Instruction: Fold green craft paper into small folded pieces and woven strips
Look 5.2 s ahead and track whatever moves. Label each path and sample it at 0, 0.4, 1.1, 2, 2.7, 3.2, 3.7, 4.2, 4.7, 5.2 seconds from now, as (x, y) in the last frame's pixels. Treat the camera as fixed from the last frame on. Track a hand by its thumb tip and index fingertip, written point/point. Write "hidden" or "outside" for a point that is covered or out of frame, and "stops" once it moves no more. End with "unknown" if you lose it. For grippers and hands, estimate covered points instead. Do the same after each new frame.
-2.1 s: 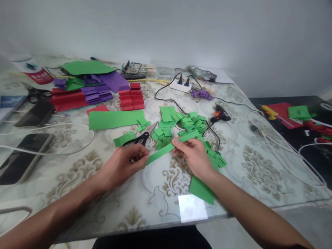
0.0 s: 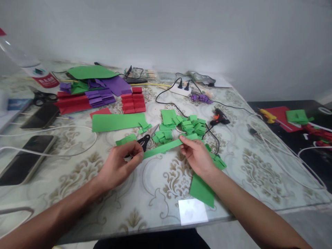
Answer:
folded green paper strip: (169, 146) (170, 144) (161, 157) (156, 163) (157, 166) (158, 168) (163, 176) (168, 164) (158, 165) (157, 170)
left hand: (141, 153)/(140, 159) (133, 147)/(132, 154) (154, 165)/(158, 159) (159, 165)/(151, 166) (159, 167)/(157, 154) (159, 171)/(162, 166) (162, 191)/(172, 189) (161, 174)/(157, 181) (153, 166)/(163, 174) (157, 176)/(163, 168)
right hand: (179, 137)/(182, 141) (181, 135)/(184, 140) (164, 155)/(165, 150) (156, 163)/(160, 163) (160, 156)/(166, 158) (169, 143)/(173, 154) (170, 143)/(177, 152) (165, 152)/(167, 153) (169, 146)/(172, 146) (166, 154)/(157, 153)

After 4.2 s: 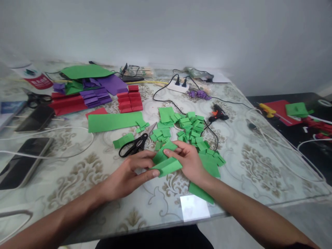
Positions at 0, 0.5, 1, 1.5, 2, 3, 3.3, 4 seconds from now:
folded green paper strip: (166, 163) (156, 164) (155, 169) (151, 170) (149, 169) (150, 157) stops
left hand: (158, 173)/(155, 180) (150, 165)/(160, 172) (155, 175)/(161, 166) (153, 167)/(153, 152) (150, 157)/(144, 145) (149, 158)/(152, 152) stops
right hand: (163, 150)/(164, 152) (167, 145)/(170, 144) (164, 152)/(155, 152) (156, 169)/(152, 158) (152, 173)/(156, 178) (158, 157)/(161, 156) (158, 158)/(160, 156) (159, 156)/(160, 153)

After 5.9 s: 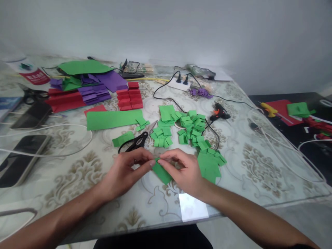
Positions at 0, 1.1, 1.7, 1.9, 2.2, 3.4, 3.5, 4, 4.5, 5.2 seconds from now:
folded green paper strip: (162, 172) (161, 171) (162, 173) (162, 175) (162, 175) (160, 167) (156, 163) (153, 162) (151, 157) (153, 157)
left hand: (155, 161)/(155, 164) (153, 160)/(151, 168) (157, 163)/(153, 171) (157, 165)/(153, 171) (157, 166)/(153, 172) (149, 161)/(148, 169) (143, 157)/(142, 164) (135, 158)/(139, 164) (137, 151)/(137, 158) (137, 153)/(139, 160)
right hand: (160, 161)/(161, 158) (160, 161)/(155, 160) (159, 164)/(155, 163) (159, 167)/(155, 166) (159, 166)/(155, 166) (158, 167)/(161, 163) (159, 165)/(166, 161) (161, 162)/(164, 160) (163, 157)/(168, 154) (162, 157)/(169, 153)

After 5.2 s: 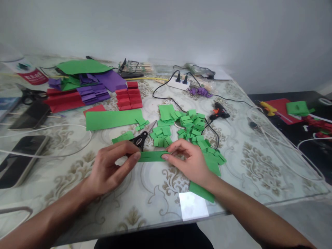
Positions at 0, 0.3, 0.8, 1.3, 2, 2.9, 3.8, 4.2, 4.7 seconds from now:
folded green paper strip: (153, 156) (152, 158) (152, 156) (151, 156) (153, 157) (156, 175) (152, 164) (152, 165) (154, 162)
left hand: (136, 153)/(138, 159) (137, 156)/(139, 163) (136, 153)/(137, 160) (134, 150)/(135, 157) (140, 149)/(140, 158) (153, 162)/(152, 166) (152, 159)/(152, 159) (151, 161)/(152, 162) (150, 159)/(148, 152)
right hand: (162, 157)/(169, 153) (160, 159)/(164, 158) (161, 157)/(168, 158) (163, 156)/(172, 152) (164, 153)/(163, 151) (155, 166)/(158, 172) (157, 160)/(161, 167) (159, 160)/(157, 156) (160, 155)/(161, 155)

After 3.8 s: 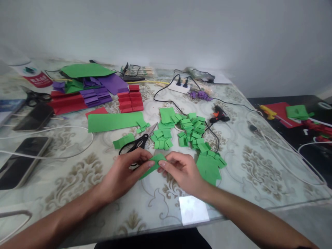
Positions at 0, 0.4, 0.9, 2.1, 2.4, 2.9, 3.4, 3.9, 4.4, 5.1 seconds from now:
folded green paper strip: (153, 166) (153, 168) (155, 164) (157, 152) (158, 152) (157, 152) (157, 152) (150, 162) (158, 175) (163, 188)
left hand: (153, 161)/(153, 162) (151, 163)/(153, 165) (151, 161)/(149, 155) (146, 152)/(141, 149) (147, 152)/(143, 153) (145, 149)/(142, 153) (146, 150)/(143, 154) (142, 146)/(140, 156) (152, 160)/(147, 169) (155, 169)/(153, 176)
right hand: (158, 163)/(161, 170) (160, 162)/(158, 159) (161, 158)/(162, 157) (168, 150)/(169, 149) (170, 149)/(171, 148) (170, 148)/(170, 148) (169, 149)/(171, 150) (155, 167)/(162, 173) (152, 173)/(171, 177) (152, 177)/(171, 179)

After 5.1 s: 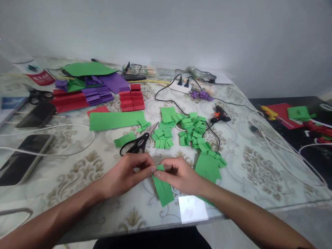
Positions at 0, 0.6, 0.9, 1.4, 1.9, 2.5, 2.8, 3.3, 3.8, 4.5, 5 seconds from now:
folded green paper strip: (163, 187) (164, 180) (163, 186) (161, 190) (161, 191) (164, 184) (152, 189) (140, 192) (141, 194) (141, 193) (140, 191)
left hand: (156, 167)/(153, 174) (148, 164)/(146, 170) (152, 165)/(153, 171) (154, 169)/(152, 174) (154, 171)/(152, 176) (151, 164)/(149, 170) (150, 166)/(148, 172) (151, 167)/(149, 174) (152, 173)/(153, 177) (154, 173)/(154, 177) (152, 169)/(151, 175)
right hand: (152, 175)/(171, 177) (155, 169)/(177, 172) (153, 174)/(172, 177) (153, 175)/(161, 181) (154, 176)/(164, 182) (155, 168)/(169, 174) (154, 169)/(158, 171) (155, 173)/(156, 174) (158, 178)/(159, 177) stops

